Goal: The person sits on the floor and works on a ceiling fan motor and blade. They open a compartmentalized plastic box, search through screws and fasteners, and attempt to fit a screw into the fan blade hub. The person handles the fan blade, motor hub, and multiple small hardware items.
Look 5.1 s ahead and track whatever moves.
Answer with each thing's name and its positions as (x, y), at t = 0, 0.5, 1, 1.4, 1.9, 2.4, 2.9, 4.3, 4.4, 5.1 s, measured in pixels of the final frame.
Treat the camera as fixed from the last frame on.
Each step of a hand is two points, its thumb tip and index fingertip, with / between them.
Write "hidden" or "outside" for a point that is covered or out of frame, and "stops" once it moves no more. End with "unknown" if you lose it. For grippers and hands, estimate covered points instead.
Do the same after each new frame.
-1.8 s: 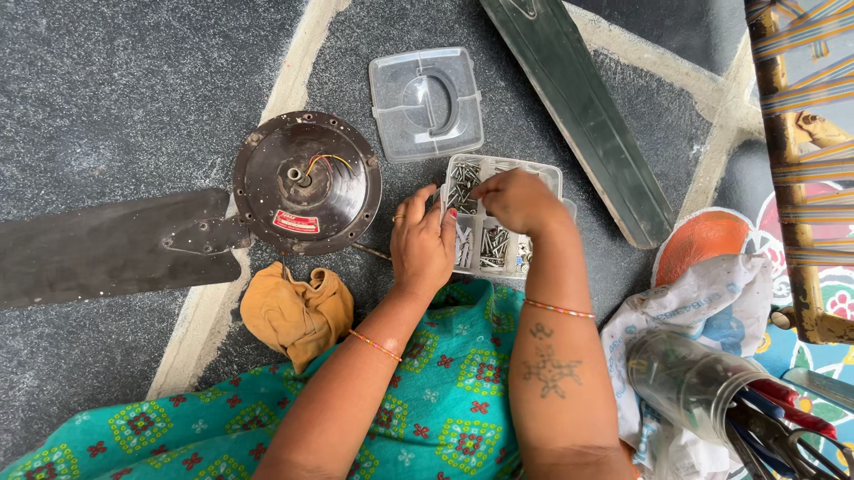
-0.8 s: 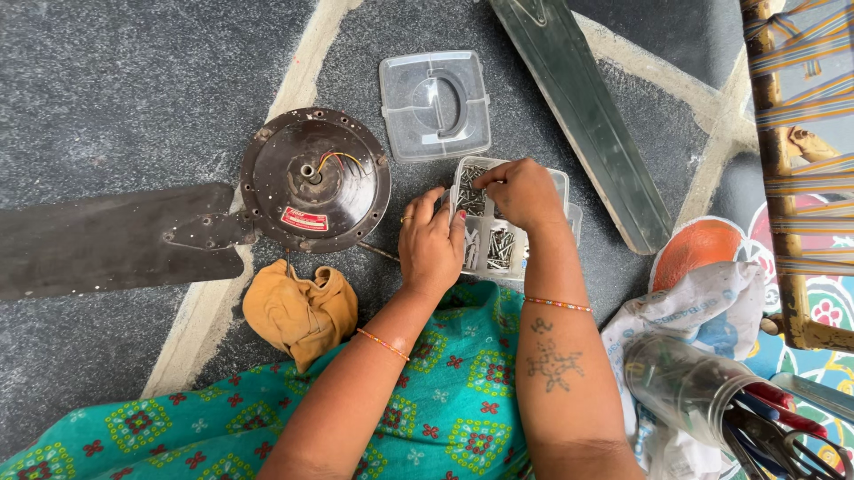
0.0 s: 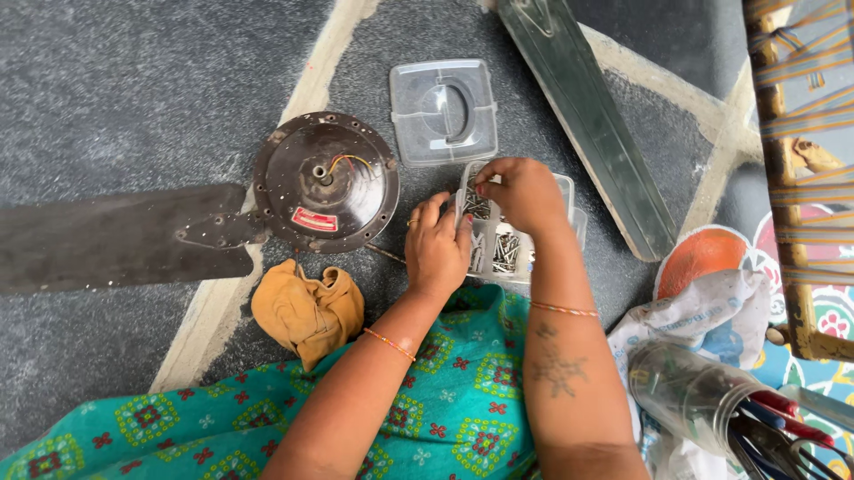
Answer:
small metal screw: (476, 185) (433, 209) (260, 222) (267, 219) (274, 218) (269, 216) hidden hidden hidden hidden
left hand: (470, 218)/(458, 203) (428, 223)/(426, 204) (259, 227)/(256, 214) (260, 229)/(264, 215) (272, 224)/(272, 217) (266, 248)/(275, 218) (270, 215)/(266, 207) (266, 211)/(263, 203) (270, 215)/(269, 211) (380, 247)/(372, 248)
right hand: (479, 192)/(479, 182) (439, 217)/(427, 209) (430, 213)/(420, 194) (435, 210)/(424, 192) (434, 210)/(426, 190) (437, 205)/(431, 184) (488, 163)/(485, 156) (566, 165)/(575, 154) (576, 179)/(592, 169) (558, 199)/(578, 186)

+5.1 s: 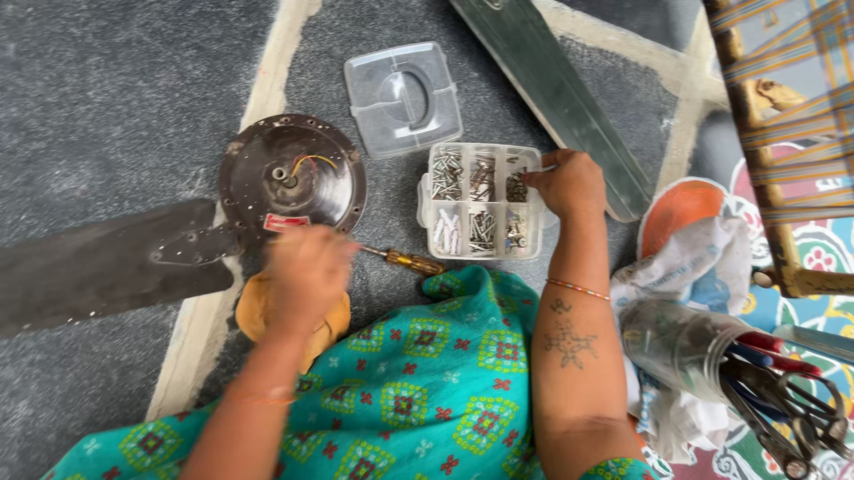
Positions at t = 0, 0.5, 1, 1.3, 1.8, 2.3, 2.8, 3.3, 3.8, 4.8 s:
clear six-compartment tray of screws and wall plugs: (484, 201) (486, 202) (559, 96) (588, 117) (598, 145) stops
clear compartment tray of nails, screws and batteries: hidden hidden (479, 204) (479, 204) (479, 204) (478, 212) (401, 252) (232, 374) (255, 343) (306, 331)
left hand: (350, 247)/(342, 250) (401, 239)/(395, 228) (432, 225)/(418, 207) (429, 225)/(420, 208) (430, 225)/(418, 212) (443, 219)/(427, 219) (355, 275)/(343, 266) (183, 419)/(168, 411) (209, 389)/(190, 395) (270, 386)/(243, 327)
right hand: (525, 181)/(544, 166) (532, 183)/(549, 174) (595, 149)/(594, 150) (606, 166)/(601, 170) (571, 129)/(584, 110) (458, 182)/(452, 169) (382, 223)/(387, 217) (158, 350)/(156, 337) (239, 272)/(234, 257) (212, 327)/(213, 317)

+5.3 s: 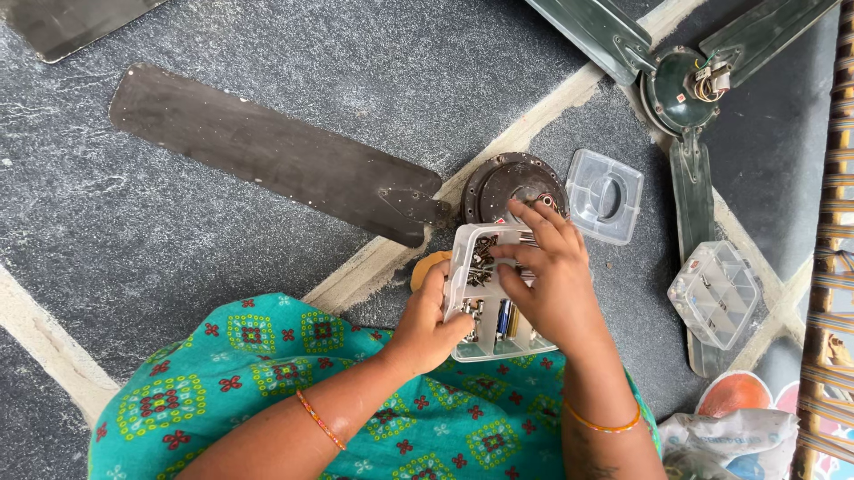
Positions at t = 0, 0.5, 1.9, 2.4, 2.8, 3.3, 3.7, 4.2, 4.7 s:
clear compartment tray of nails, screws and batteries: (502, 293) (503, 298) (477, 232) (486, 288) stops
left hand: (467, 316)/(466, 263) (468, 319)/(465, 269) (424, 253)/(426, 202) (449, 293)/(463, 245) stops
right hand: (503, 272)/(495, 255) (486, 251)/(489, 244) (550, 233)/(552, 207) (507, 258)/(483, 229) (499, 282)/(474, 268) (513, 262)/(491, 246) (496, 269)/(480, 252) (496, 269)/(482, 258) (504, 265)/(480, 237)

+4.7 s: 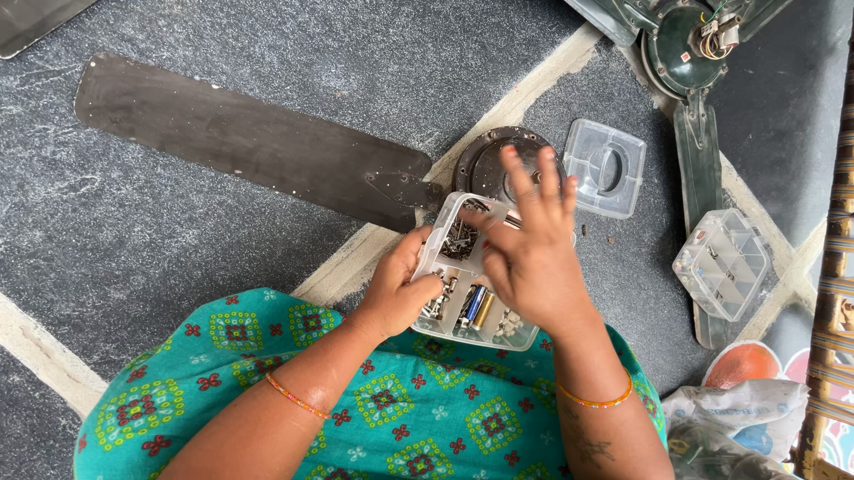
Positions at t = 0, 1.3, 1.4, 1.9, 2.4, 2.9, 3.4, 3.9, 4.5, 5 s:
clear compartment tray of nails, screws and batteries: (478, 272) (486, 285) (487, 285) (421, 189) (387, 167) (479, 256) (485, 273) (482, 269) (477, 269) (480, 260)
left hand: (437, 281)/(450, 229) (442, 289)/(455, 239) (443, 289)/(454, 239) (372, 220)/(360, 175) (343, 210)/(333, 170) (421, 269)/(437, 221) (424, 281)/(444, 231) (425, 281)/(446, 229) (432, 280)/(442, 227) (423, 275)/(438, 223)
right hand: (490, 250)/(464, 221) (470, 240)/(476, 235) (469, 240)/(476, 234) (570, 189)/(570, 187) (525, 200)/(526, 192) (553, 221)/(539, 209) (520, 260)/(500, 257) (498, 273)/(494, 255) (476, 260)/(485, 246) (517, 246)/(525, 238)

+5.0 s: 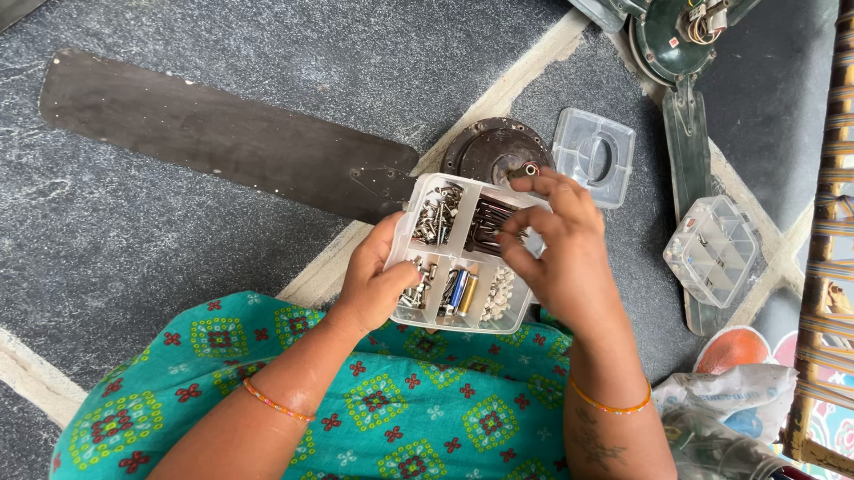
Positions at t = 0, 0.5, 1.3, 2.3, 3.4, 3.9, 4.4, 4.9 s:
clear compartment tray of nails, screws and batteries: (470, 255) (467, 254) (372, 172) (439, 217) (466, 261) (467, 261) (465, 267) (463, 269)
left hand: (412, 272)/(426, 218) (410, 271)/(423, 218) (332, 212)/(322, 171) (379, 243)/(387, 194) (405, 274)/(424, 218) (401, 273)/(421, 220) (408, 278)/(426, 224) (411, 280)/(430, 224)
right hand: (506, 240)/(514, 232) (517, 234)/(525, 219) (506, 217)/(510, 210) (556, 196)/(551, 183) (510, 238)/(479, 231) (508, 224)/(497, 230) (471, 247)/(458, 243) (498, 232)/(460, 214)

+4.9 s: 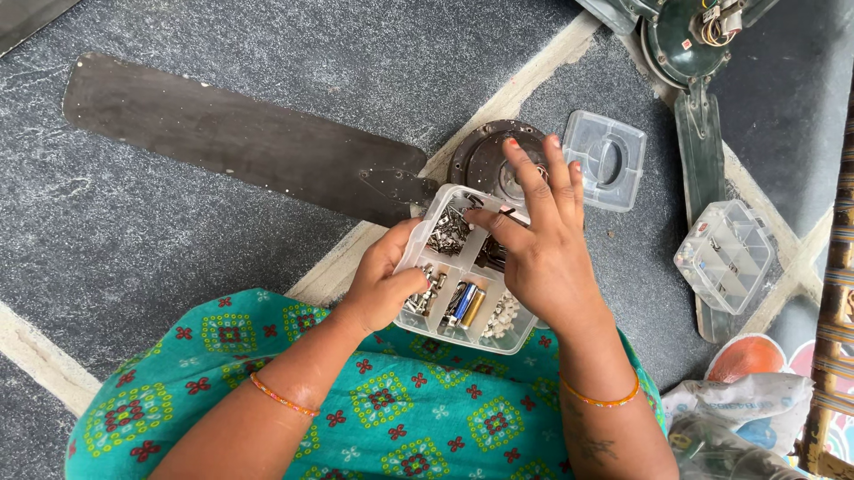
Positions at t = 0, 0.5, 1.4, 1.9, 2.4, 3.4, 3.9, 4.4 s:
clear compartment tray of nails, screws and batteries: (474, 269) (475, 275) (473, 274) (471, 274) (470, 266) (375, 173) (386, 182) (413, 201)
small silver screw: hidden hidden hidden hidden (478, 223) (528, 200) (509, 211) hidden
left hand: (421, 279)/(441, 224) (427, 281)/(442, 226) (431, 279)/(441, 228) (431, 279)/(439, 228) (422, 275)/(437, 223) (335, 212)/(328, 169) (344, 217)/(339, 176) (365, 229)/(364, 183)
right hand: (509, 233)/(471, 215) (449, 251)/(456, 238) (461, 247)/(467, 245) (456, 250)/(455, 237) (483, 233)/(490, 228) (528, 204)/(534, 193) (515, 220)/(518, 199) (559, 196)/(567, 183)

